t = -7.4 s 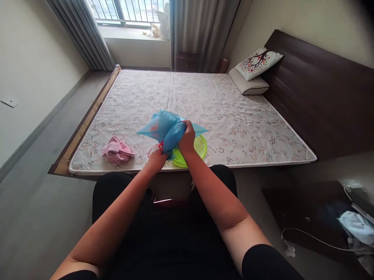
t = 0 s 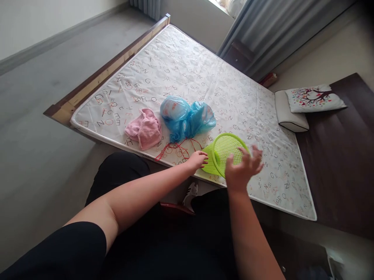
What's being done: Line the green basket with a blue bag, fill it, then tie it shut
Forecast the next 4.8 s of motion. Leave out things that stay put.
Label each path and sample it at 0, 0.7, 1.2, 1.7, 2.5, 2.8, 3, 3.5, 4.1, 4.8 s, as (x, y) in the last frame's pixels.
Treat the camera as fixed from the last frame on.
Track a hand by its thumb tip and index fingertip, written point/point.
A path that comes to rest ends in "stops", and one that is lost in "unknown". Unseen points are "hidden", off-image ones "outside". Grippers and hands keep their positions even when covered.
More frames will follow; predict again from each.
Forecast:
green plastic basket: (226, 155) (247, 154) stops
blue bag with red drawstring: (202, 118) (201, 118) (204, 118) (213, 125) stops
left hand: (209, 158)/(210, 156) (189, 145)/(192, 137) (195, 140)/(196, 136) (205, 140)/(201, 138) (196, 131)/(199, 129) (205, 139)/(206, 138) (204, 138)/(204, 137) (206, 140)/(205, 139) (208, 140)/(205, 140) (205, 138)/(205, 138)
right hand: (231, 156)/(237, 149) (248, 171)/(243, 171) (209, 165)/(208, 165) (206, 141)/(206, 141) (216, 135)/(214, 138) (218, 136)/(214, 137) (215, 137)/(216, 137) (213, 139)/(210, 139) stops

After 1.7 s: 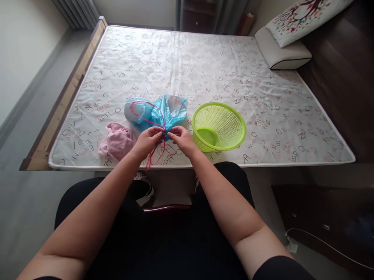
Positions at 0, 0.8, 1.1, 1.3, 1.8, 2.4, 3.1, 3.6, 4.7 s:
left hand: (165, 133)/(163, 132) (151, 128)/(154, 124) (165, 131)/(165, 130) (165, 130)/(164, 129) (166, 132)/(166, 131) (167, 131)/(166, 132) (164, 130)/(165, 130) (156, 128)/(155, 128) (160, 129)/(163, 129)
right hand: (167, 133)/(170, 132) (169, 124)/(174, 127) (170, 124)/(174, 125) (174, 125)/(177, 124) (172, 127)/(171, 129) (172, 129)/(168, 129) (170, 130)/(168, 129) (184, 119)/(185, 123) (168, 134)/(169, 136)

